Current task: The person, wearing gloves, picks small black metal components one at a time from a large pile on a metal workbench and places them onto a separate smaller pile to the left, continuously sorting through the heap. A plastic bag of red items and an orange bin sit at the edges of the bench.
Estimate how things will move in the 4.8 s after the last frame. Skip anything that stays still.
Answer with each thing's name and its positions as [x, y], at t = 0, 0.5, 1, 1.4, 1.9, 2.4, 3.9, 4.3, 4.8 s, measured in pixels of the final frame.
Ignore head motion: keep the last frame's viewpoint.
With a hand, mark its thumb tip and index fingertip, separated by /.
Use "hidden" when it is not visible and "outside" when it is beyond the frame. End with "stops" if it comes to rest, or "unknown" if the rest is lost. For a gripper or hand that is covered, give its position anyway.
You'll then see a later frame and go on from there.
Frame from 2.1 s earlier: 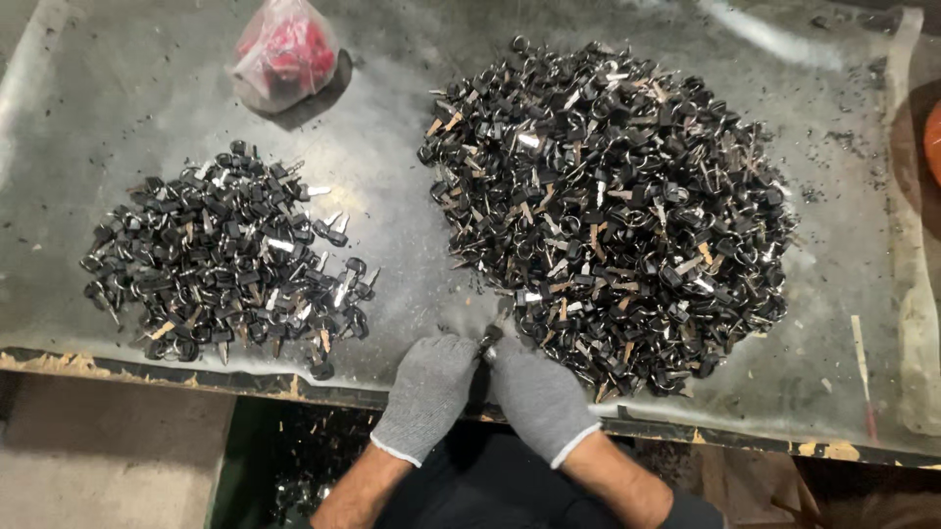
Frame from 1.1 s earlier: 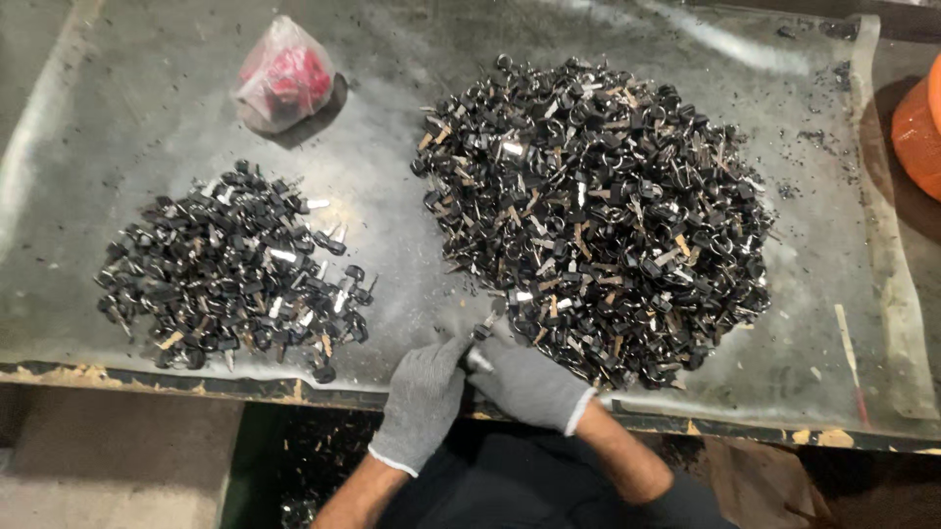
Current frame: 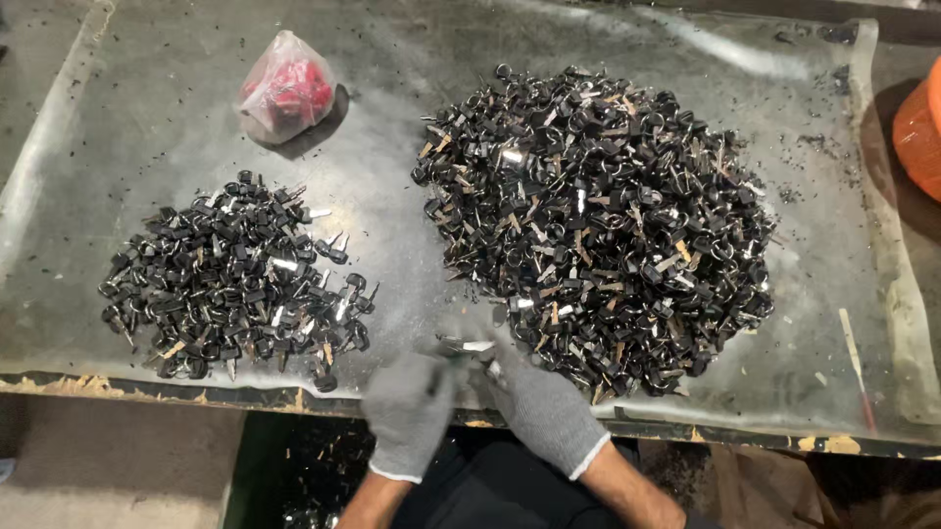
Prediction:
left hand: [448, 367]/[444, 368] [498, 321]/[494, 313] [499, 338]/[496, 324] [480, 357]/[471, 321] [471, 364]/[455, 345] [463, 367]/[466, 354] stops
right hand: [492, 391]/[507, 335] [508, 406]/[510, 370] [500, 406]/[506, 358] [487, 399]/[496, 354] [494, 397]/[502, 319] [488, 379]/[494, 309] [497, 374]/[506, 366] [494, 373]/[507, 357] [500, 369]/[516, 361]

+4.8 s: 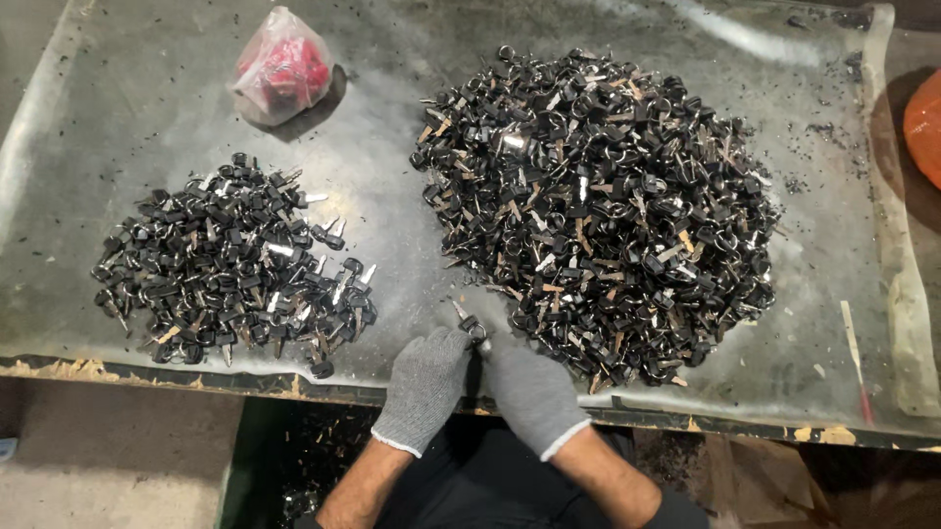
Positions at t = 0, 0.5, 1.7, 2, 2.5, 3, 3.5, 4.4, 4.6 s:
black-headed keys on a ring: [470, 325] [483, 325] [482, 336] [479, 339] [483, 337] [472, 327] [473, 339] [473, 345] [481, 344]
left hand: [460, 355]/[465, 342] [457, 353]/[461, 317] [465, 370]/[462, 371] [476, 362]/[461, 365] [480, 346]/[479, 329] [466, 357]/[464, 350] [464, 359]/[469, 348] [460, 361]/[467, 332] [463, 365]/[461, 352]
right hand: [498, 358]/[514, 349] [490, 359]/[504, 346] [483, 382]/[493, 364] [496, 371]/[509, 356] [516, 379]/[518, 355] [496, 363]/[503, 346] [495, 367]/[500, 354] [475, 371]/[484, 351] [490, 368]/[498, 360]

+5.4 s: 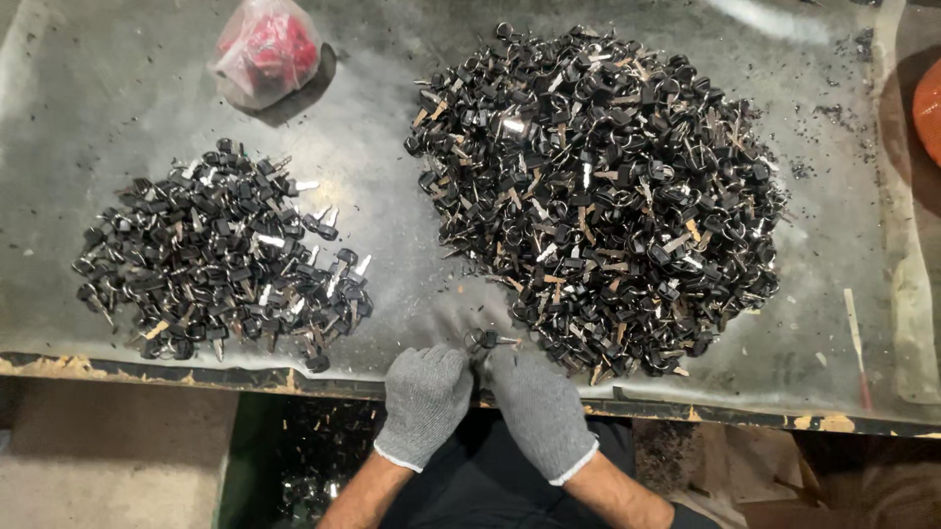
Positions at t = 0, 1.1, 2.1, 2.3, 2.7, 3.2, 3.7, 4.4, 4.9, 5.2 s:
black-headed keys on a ring: [488, 339] [366, 283] stops
black-headed keys on a ring: hidden hidden [477, 321] [477, 322] [475, 319] [477, 320] [482, 320] [476, 351] [470, 326] [462, 328]
small metal hand tool: hidden hidden [499, 337] [489, 346] [492, 341] [493, 341] [492, 348] [490, 359] [496, 357] [472, 371]
left hand: [465, 368]/[462, 370] [519, 297]/[522, 278] [463, 352]/[465, 337] [463, 352]/[470, 337] [460, 351]/[465, 338] [462, 352]/[466, 339] [457, 355]/[469, 320] [464, 358]/[460, 354] [474, 378]/[460, 380] [450, 328]/[472, 294]
right hand: [501, 371]/[508, 371] [501, 374]/[506, 342] [500, 357]/[509, 328] [499, 362]/[496, 318] [494, 358]/[494, 308] [493, 368]/[492, 316] [499, 357]/[501, 340] [492, 376]/[489, 320] [486, 375]/[485, 310] [482, 394]/[481, 331]

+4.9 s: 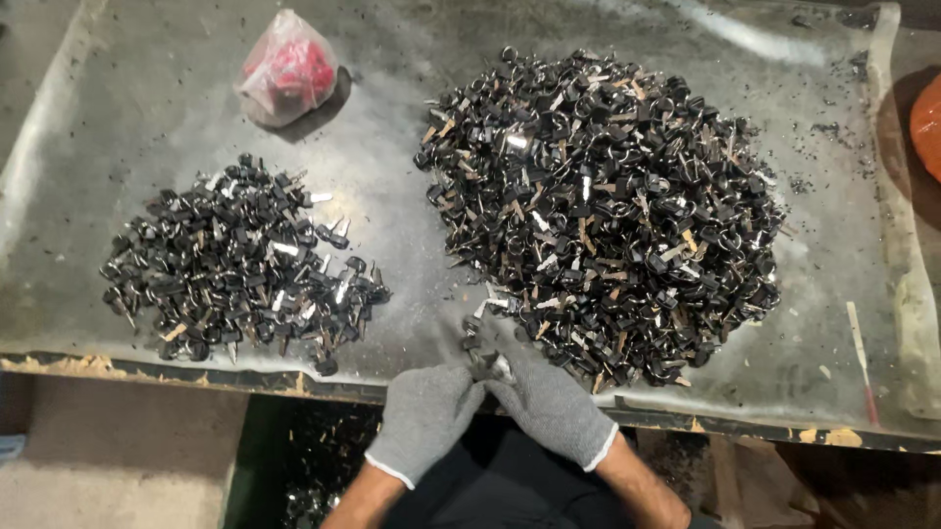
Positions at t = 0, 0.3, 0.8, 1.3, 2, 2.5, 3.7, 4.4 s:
black-headed keys on a ring: [475, 335] [467, 337] [489, 338] [484, 337] [484, 332] [483, 329] [484, 343] [443, 334]
small metal hand tool: [500, 366] [477, 380] [508, 369] [486, 349] [496, 352] [490, 350] [497, 363] [501, 357]
left hand: [479, 388]/[465, 389] [456, 337]/[478, 304] [475, 360]/[459, 337] [465, 358]/[468, 339] [469, 358]/[468, 345] [470, 363]/[470, 350] [470, 365]/[463, 359] [457, 347]/[448, 352]
right hand: [490, 383]/[490, 320] [487, 403]/[486, 341] [500, 389]/[500, 378] [497, 366]/[501, 349] [500, 363]/[501, 316] [499, 375]/[506, 345] [510, 377]/[511, 333] [507, 377]/[513, 328]

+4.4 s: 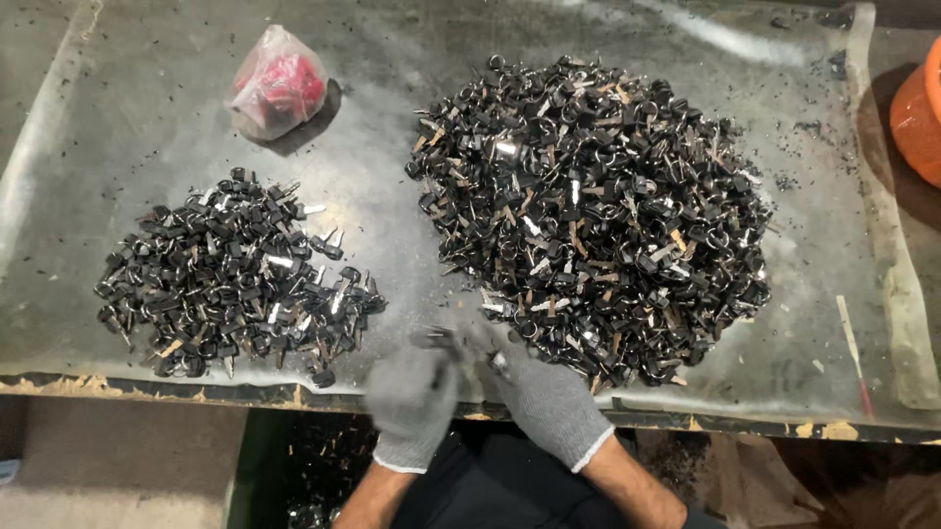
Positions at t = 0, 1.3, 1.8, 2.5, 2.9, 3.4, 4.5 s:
black-headed keys on a ring: [500, 307] [473, 336] [474, 333] [475, 333] [483, 333] stops
left hand: [454, 354]/[446, 359] [461, 368]/[461, 355] [465, 362]/[467, 351] [467, 367]/[467, 354] [469, 367]/[469, 356] [467, 370]/[472, 354] [467, 359]/[470, 347]
right hand: [505, 383]/[509, 333] [483, 375]/[488, 333] [509, 365]/[510, 351] [492, 379]/[494, 328] [499, 366]/[509, 345] [500, 375]/[501, 333] [510, 373]/[515, 365]

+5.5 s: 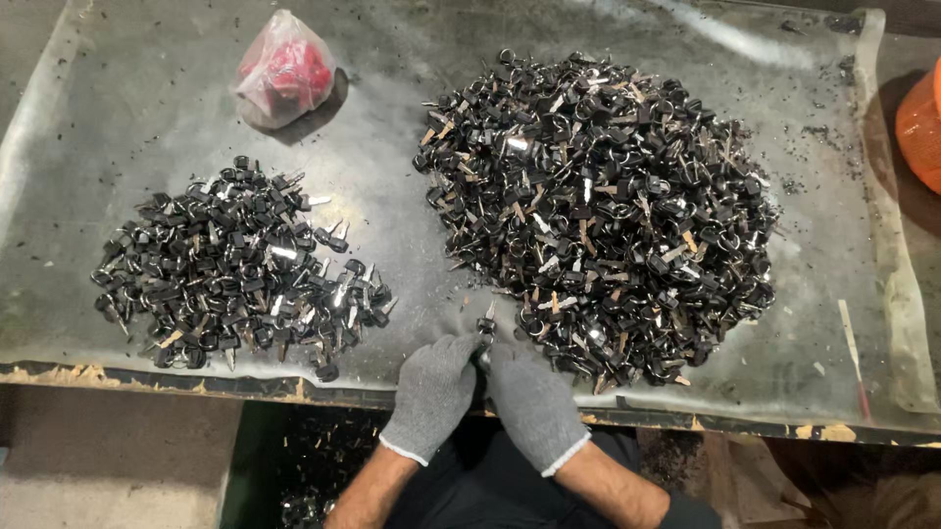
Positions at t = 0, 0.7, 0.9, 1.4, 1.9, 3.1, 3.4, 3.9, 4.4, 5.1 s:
small metal hand tool: [487, 357] [496, 371] [488, 366] [488, 373] [496, 349] [488, 342] [505, 347] [500, 351] [487, 346] [486, 344]
left hand: [466, 366]/[479, 339] [473, 367]/[465, 364] [475, 375]/[469, 371] [474, 377]/[467, 368] [473, 366]/[464, 362] [462, 351]/[461, 330] [465, 356]/[449, 341] [466, 349]/[462, 311] [462, 350]/[467, 337] [462, 355]/[471, 339]
right hand: [495, 374]/[502, 361] [499, 389]/[507, 330] [493, 372]/[498, 356] [510, 375]/[513, 352] [493, 369]/[501, 349] [479, 356]/[495, 333] [502, 367]/[519, 351] [497, 372]/[503, 328] [497, 353]/[504, 347] [495, 355]/[508, 344]

